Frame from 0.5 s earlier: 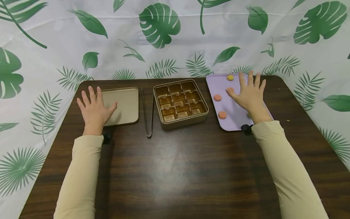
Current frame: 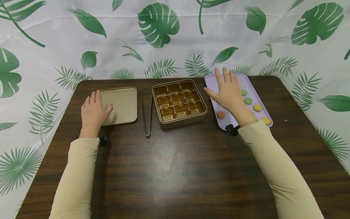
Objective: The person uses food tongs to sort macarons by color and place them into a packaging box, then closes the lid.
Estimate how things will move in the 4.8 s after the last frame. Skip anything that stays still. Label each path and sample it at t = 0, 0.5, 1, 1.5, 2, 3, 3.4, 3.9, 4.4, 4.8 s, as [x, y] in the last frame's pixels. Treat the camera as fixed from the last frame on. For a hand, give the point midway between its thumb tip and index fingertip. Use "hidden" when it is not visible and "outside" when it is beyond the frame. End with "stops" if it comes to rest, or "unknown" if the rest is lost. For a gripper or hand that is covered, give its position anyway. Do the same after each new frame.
metal food tongs: [147, 113] [147, 113] [147, 113] [147, 113] [147, 111] [147, 110] [147, 108] [147, 106] [143, 100] [149, 87]
left hand: [106, 97] [109, 97] [103, 102] [94, 110] [91, 115] [93, 115] [93, 115] [93, 115] [92, 113] [103, 102]
right hand: [213, 79] [175, 92] [150, 111] [143, 123] [144, 123] [147, 121] [148, 118] [150, 111] [149, 106] [159, 96]

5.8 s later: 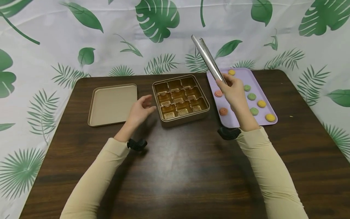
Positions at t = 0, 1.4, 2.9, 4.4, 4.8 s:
metal food tongs: [211, 63] [249, 71] [250, 79] [244, 75] [226, 75]
yellow macaron: [232, 72] [232, 72] [232, 72] [225, 61] [205, 64]
right hand: [220, 77] [250, 87] [262, 85] [256, 82] [241, 84]

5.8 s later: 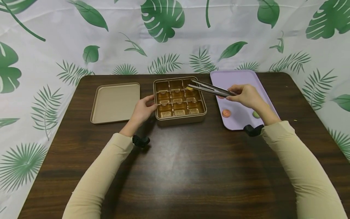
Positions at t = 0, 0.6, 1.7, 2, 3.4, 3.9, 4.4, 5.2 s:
metal food tongs: [215, 89] [218, 80] [255, 85] [256, 90] [256, 92] [242, 88] [222, 94] [219, 97]
pink macaron: [235, 87] [235, 87] [235, 87] [235, 87] [236, 82] [221, 78] [200, 88] [192, 100]
right hand: [229, 96] [231, 88] [267, 91] [267, 95] [267, 98] [255, 94] [238, 98] [234, 102]

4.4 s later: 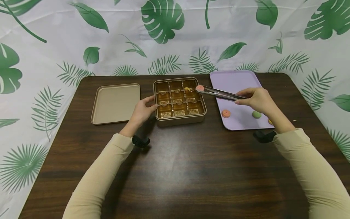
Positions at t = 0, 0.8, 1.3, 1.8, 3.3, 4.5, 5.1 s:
metal food tongs: [222, 94] [219, 98] [233, 89] [250, 91] [255, 102] [280, 107] [293, 115]
pink macaron: [200, 88] [191, 100] stops
right hand: [237, 98] [233, 103] [243, 96] [261, 98] [265, 105] [294, 112] [307, 119]

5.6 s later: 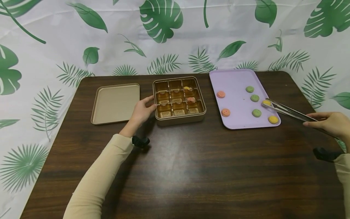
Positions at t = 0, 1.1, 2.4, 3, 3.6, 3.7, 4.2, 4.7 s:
metal food tongs: [293, 113] [244, 82] [198, 89] [199, 90] [226, 79] [230, 79] [255, 85] [277, 101]
yellow macaron: [266, 103] [221, 72] [177, 86] [175, 90] stops
right hand: [309, 117] [254, 89] [211, 94] [213, 93] [236, 86] [241, 86] [266, 91] [289, 104]

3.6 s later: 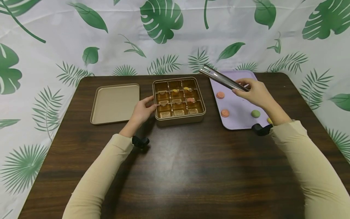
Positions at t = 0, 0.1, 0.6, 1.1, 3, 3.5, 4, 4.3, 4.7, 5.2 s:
metal food tongs: [225, 80] [229, 80] [254, 86] [276, 102] hidden [299, 126] [296, 119] [283, 105] [254, 94] [214, 85]
yellow macaron: [270, 120] [270, 120] [270, 120] [270, 120] [270, 120] [273, 120] [270, 109] [259, 94] [232, 86] [193, 79]
right hand: [236, 87] [241, 87] [265, 92] [287, 105] unknown

